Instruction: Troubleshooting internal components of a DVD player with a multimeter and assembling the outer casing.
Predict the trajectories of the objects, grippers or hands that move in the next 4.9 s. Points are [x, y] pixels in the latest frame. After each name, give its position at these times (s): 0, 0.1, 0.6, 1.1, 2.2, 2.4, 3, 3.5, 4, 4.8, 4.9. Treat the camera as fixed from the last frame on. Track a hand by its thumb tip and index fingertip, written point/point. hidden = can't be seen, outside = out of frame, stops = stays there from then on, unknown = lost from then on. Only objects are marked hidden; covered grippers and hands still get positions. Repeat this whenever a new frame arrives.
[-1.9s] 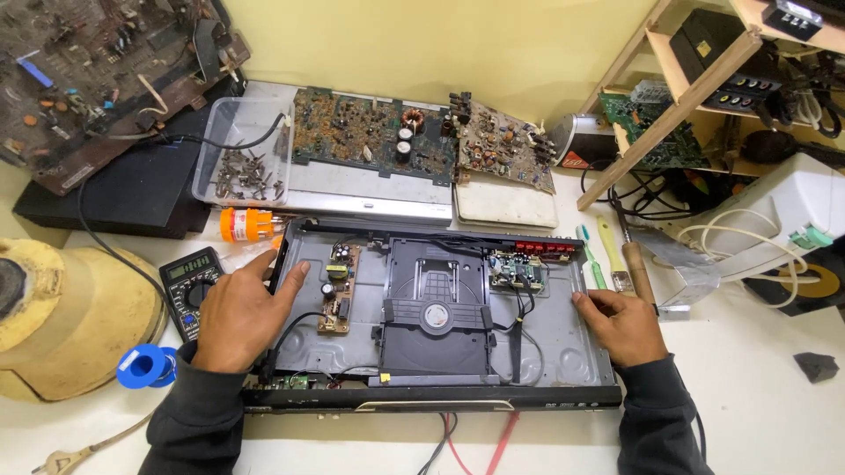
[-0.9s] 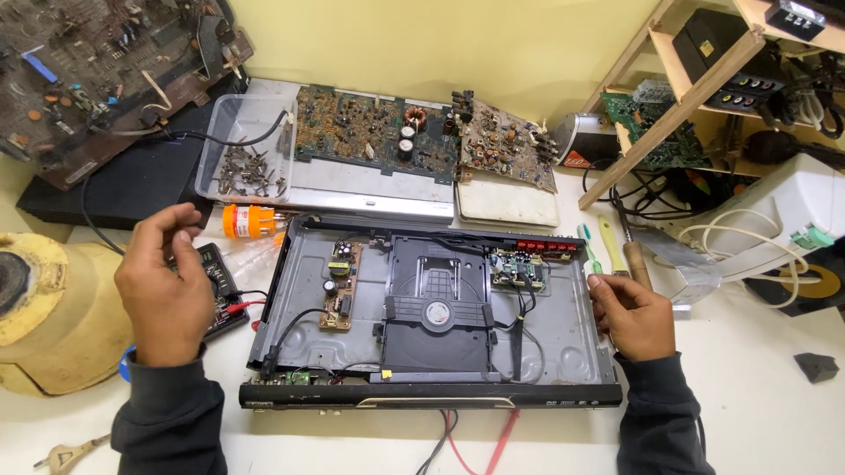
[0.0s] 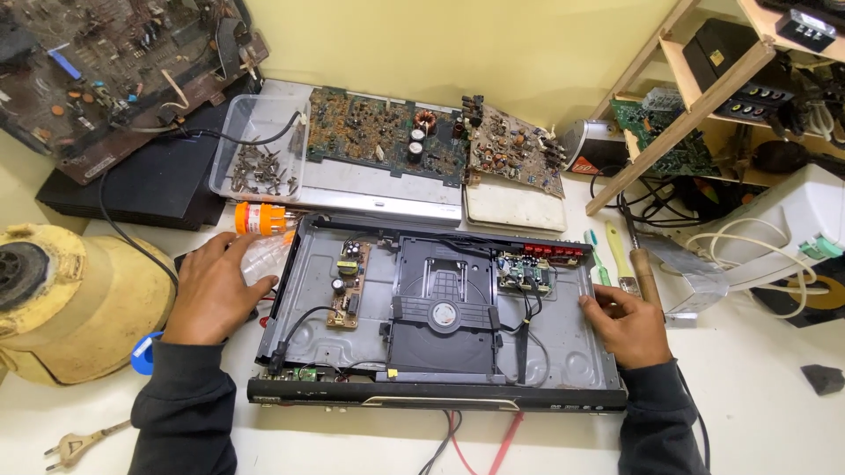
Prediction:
open DVD player chassis: [438, 314] [438, 314] [438, 314] [441, 316] [457, 259] [455, 222] [450, 198] [454, 203] [451, 212] stops
left hand: [273, 280]/[255, 235] [275, 284]/[260, 236] [287, 266]/[277, 265] [294, 291]/[280, 279] [277, 231]/[266, 246] [276, 193]/[282, 172] [292, 169]/[291, 153] [299, 175]/[297, 154] [303, 189]/[300, 168] stops
right hand: [588, 301]/[594, 288] [588, 295]/[594, 284] [591, 297]/[595, 286] [592, 299]/[594, 288] [616, 244]/[618, 231] [612, 207]/[615, 197] [593, 187]/[596, 177] [590, 190]/[595, 178] [597, 190]/[602, 179] [533, 326]/[525, 312] [519, 337]/[512, 321]

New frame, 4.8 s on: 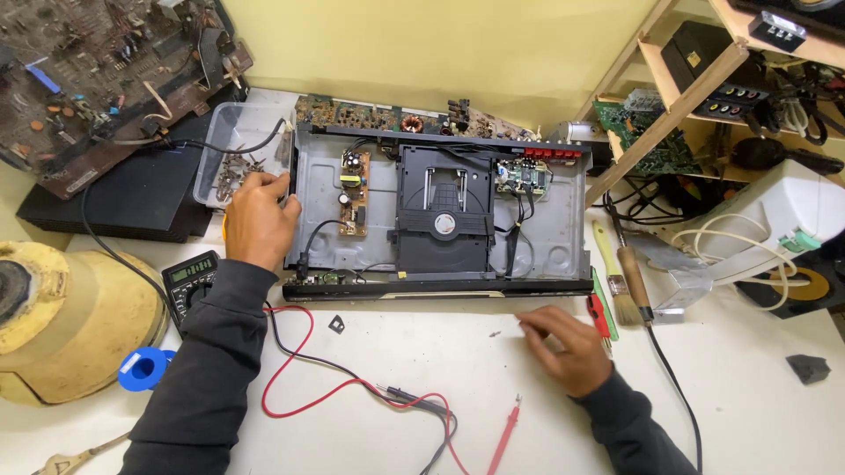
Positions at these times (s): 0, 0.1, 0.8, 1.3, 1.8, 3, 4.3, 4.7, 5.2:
red and black multimeter test leads: [391, 392] [391, 392] [391, 392] [391, 392] [405, 387] [411, 364] [426, 352] [450, 355] [419, 373]
left hand: [290, 198]/[285, 176] [289, 199]/[285, 176] [291, 198]/[285, 175] [292, 198]/[285, 176] [292, 199]/[285, 176] [295, 200]/[285, 176] [309, 224]/[310, 191] [433, 362]/[447, 310] [362, 349]/[389, 348]
right hand: [525, 330]/[518, 316] [512, 341]/[504, 326] [486, 357]/[481, 345] outside/[455, 405] [444, 425]/[447, 419] [451, 371]/[441, 360] [465, 357]/[459, 338] [480, 356]/[474, 338] [472, 360]/[488, 298]

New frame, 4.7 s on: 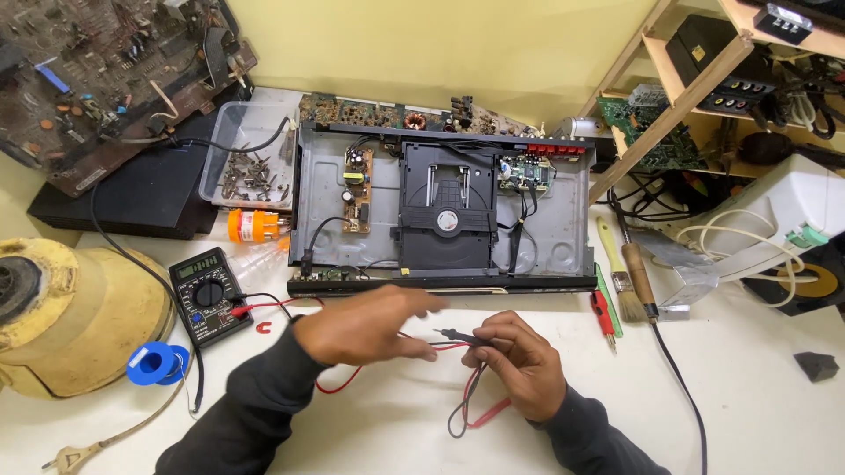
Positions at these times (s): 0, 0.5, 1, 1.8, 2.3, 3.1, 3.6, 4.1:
red and black multimeter test leads: [452, 351] [420, 368] [313, 347] stops
small metal screw: hidden hidden hidden hidden [499, 338] [536, 331] [565, 330] [594, 328]
left hand: [434, 357]/[448, 306] [363, 344]/[390, 344] [291, 302]/[260, 337] [282, 290]/[269, 269] [287, 267]/[256, 257] [292, 217]/[267, 188] [292, 224]/[279, 222] [305, 234]/[291, 231]
right hand: [481, 351]/[475, 334] [473, 356]/[489, 294] [472, 359]/[464, 349] [494, 376]/[497, 381] [513, 339]/[502, 331] [547, 337]/[536, 330] [590, 333]/[580, 323] [600, 280]/[612, 258]

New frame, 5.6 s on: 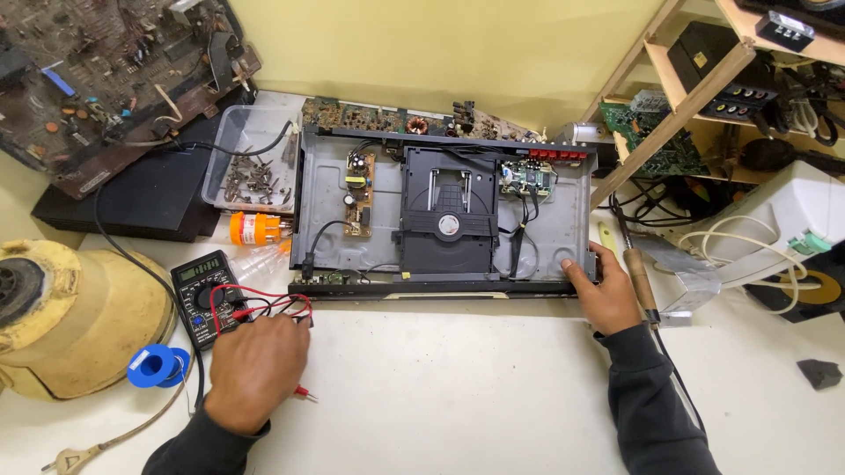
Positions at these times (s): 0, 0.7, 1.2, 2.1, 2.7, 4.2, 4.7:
open DVD player chassis: [442, 219] [442, 218] [442, 219] [449, 229] [455, 263] stops
red and black multimeter test leads: [272, 317] [281, 355] stops
left hand: [304, 324]/[287, 354] [375, 309]/[306, 251] [337, 277]/[284, 247] [307, 272]/[291, 235] [301, 293]/[298, 261] [290, 284]/[292, 248] [308, 276]/[301, 249]
right hand: [567, 262]/[588, 243] [567, 262]/[588, 243] [570, 260]/[585, 240] [585, 291]/[597, 252] [607, 326]/[617, 288] [595, 302]/[603, 282] [618, 285]/[632, 270]

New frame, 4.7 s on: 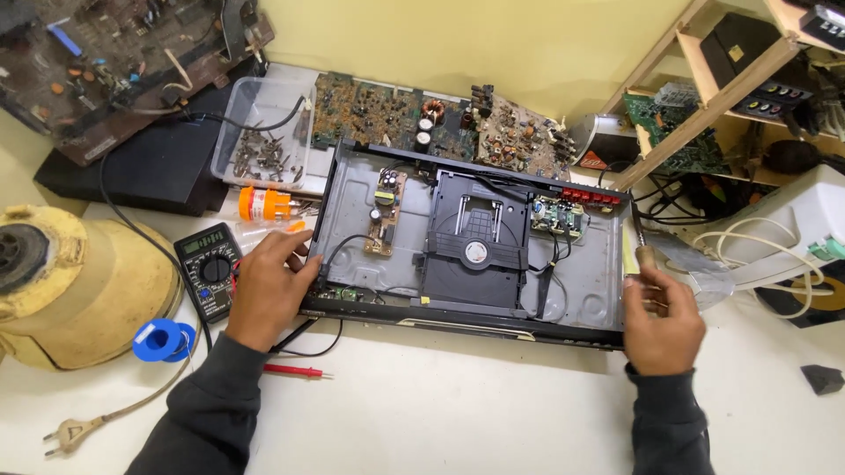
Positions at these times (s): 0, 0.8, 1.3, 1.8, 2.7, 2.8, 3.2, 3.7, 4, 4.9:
open DVD player chassis: [469, 247] [470, 253] [472, 259] [475, 248] [481, 189] [487, 174] [492, 176] [478, 193] [474, 198] [481, 202]
left hand: [318, 258]/[311, 230] [311, 255]/[310, 243] [305, 259]/[306, 251] [312, 247]/[311, 231] [287, 202]/[292, 166] [269, 199]/[287, 153] [323, 270]/[292, 163] [312, 267]/[283, 176] [334, 278]/[289, 176] [302, 266]/[305, 193]
right hand: [632, 282]/[648, 267] [624, 279]/[629, 279] [629, 284]/[634, 272] [627, 271]/[634, 260] [654, 223]/[653, 209] [658, 209]/[661, 198] [664, 211]/[666, 198] [643, 234]/[646, 221] [633, 241]/[638, 226] [643, 244]/[649, 226]

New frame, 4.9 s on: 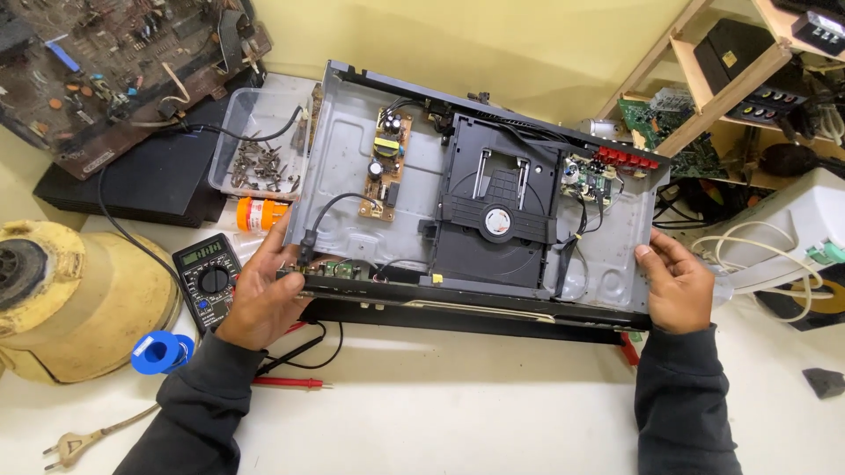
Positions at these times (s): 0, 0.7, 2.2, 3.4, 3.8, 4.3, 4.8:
open DVD player chassis: [478, 210] [468, 221] [457, 234] [460, 243] stops
left hand: [298, 277]/[301, 204] [297, 245]/[304, 205] [289, 239]/[299, 226] [285, 248]/[301, 212] [294, 240]/[312, 222] stops
right hand: [642, 249]/[647, 231] [626, 256]/[631, 240] [607, 248]/[616, 250] [406, 317]/[387, 298] [410, 319]/[392, 301] stops

